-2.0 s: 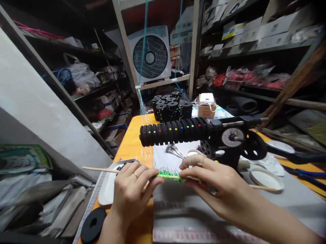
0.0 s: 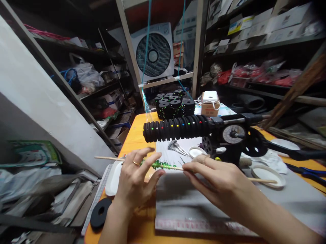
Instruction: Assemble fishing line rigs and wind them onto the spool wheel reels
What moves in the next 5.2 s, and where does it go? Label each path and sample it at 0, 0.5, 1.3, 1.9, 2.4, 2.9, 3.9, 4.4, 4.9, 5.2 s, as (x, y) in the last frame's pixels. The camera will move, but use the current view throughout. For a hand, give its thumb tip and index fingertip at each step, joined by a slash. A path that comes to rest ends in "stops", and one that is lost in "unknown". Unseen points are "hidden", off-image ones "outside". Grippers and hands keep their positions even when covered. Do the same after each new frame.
thin wooden stick with green rigs: (178, 169) (168, 173) (145, 156) (146, 148) stops
small bunch of green fishing rigs: hidden hidden (181, 174) (178, 177) (178, 183) (159, 185) (108, 189) (103, 218) outside (111, 195)
left hand: (161, 170)/(162, 159) (158, 174)/(159, 173) (142, 145)/(143, 140) (139, 192)/(143, 183) (137, 169)/(138, 157) (164, 200)/(168, 203) (103, 198)/(117, 204) unknown
right hand: (191, 172)/(184, 173) (190, 184)/(181, 183) (187, 180)/(180, 183) (184, 185)/(179, 184) (184, 187)/(179, 188) (173, 209)/(168, 215) (177, 212)/(173, 211) (191, 226)/(181, 227) (179, 134)/(175, 115) (157, 187)/(147, 181)

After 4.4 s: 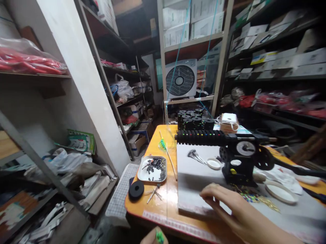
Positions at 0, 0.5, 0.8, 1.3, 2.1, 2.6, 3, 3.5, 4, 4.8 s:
small bunch of green fishing rigs: (158, 176) (157, 192) (161, 166) (155, 160) (153, 158) (154, 160) (154, 161) (156, 160) (176, 157) (171, 144)
right hand: (211, 199)/(203, 200) (205, 140)/(202, 127) (191, 166)/(184, 162) (175, 151)/(174, 148) (175, 140)/(180, 136) (176, 141)/(182, 143) (175, 142)/(182, 144) (177, 145)/(183, 148) (183, 153)/(178, 153) (195, 153)/(191, 147)

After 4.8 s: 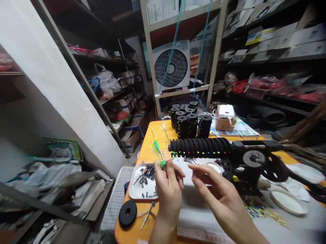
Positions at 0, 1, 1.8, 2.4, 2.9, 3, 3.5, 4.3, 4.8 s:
small bunch of green fishing rigs: (163, 164) (168, 184) (180, 170) (178, 191) (187, 199) (189, 199) (192, 208) (176, 174) (177, 164)
left hand: (170, 160)/(172, 169) (171, 181)/(177, 184) (177, 170)/(183, 173) (175, 189)/(185, 185) (183, 191)/(196, 189) (184, 191)/(197, 187) (188, 201)/(203, 194) (182, 171)/(192, 180) (183, 162)/(189, 169)
right hand: (195, 179)/(189, 168) (187, 174)/(180, 164) (199, 162)/(195, 143) (194, 182)/(180, 175) (197, 190)/(185, 189) (197, 190)/(185, 189) (201, 196)/(187, 200) (203, 158)/(200, 142) (200, 158)/(198, 140)

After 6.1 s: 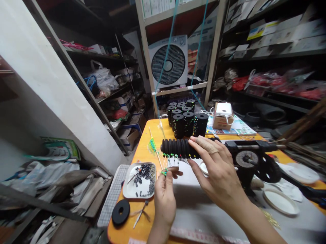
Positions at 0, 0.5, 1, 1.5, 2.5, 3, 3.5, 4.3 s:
small bunch of green fishing rigs: (165, 173) (179, 170) (179, 166) (174, 181) (181, 174) (189, 169) hidden hidden
left hand: (169, 169)/(178, 171) (186, 170)/(196, 185) (185, 164)/(191, 181) (177, 180)/(187, 190) (186, 172)/(194, 186) (195, 168)/(199, 189) (201, 159)/(197, 177) (174, 184)/(157, 169)
right hand: (192, 159)/(189, 141) (193, 159)/(190, 141) (194, 159)/(190, 142) (193, 159)/(190, 142) (195, 160)/(190, 142) (200, 161)/(191, 143) (205, 164)/(192, 144) (206, 164)/(191, 144)

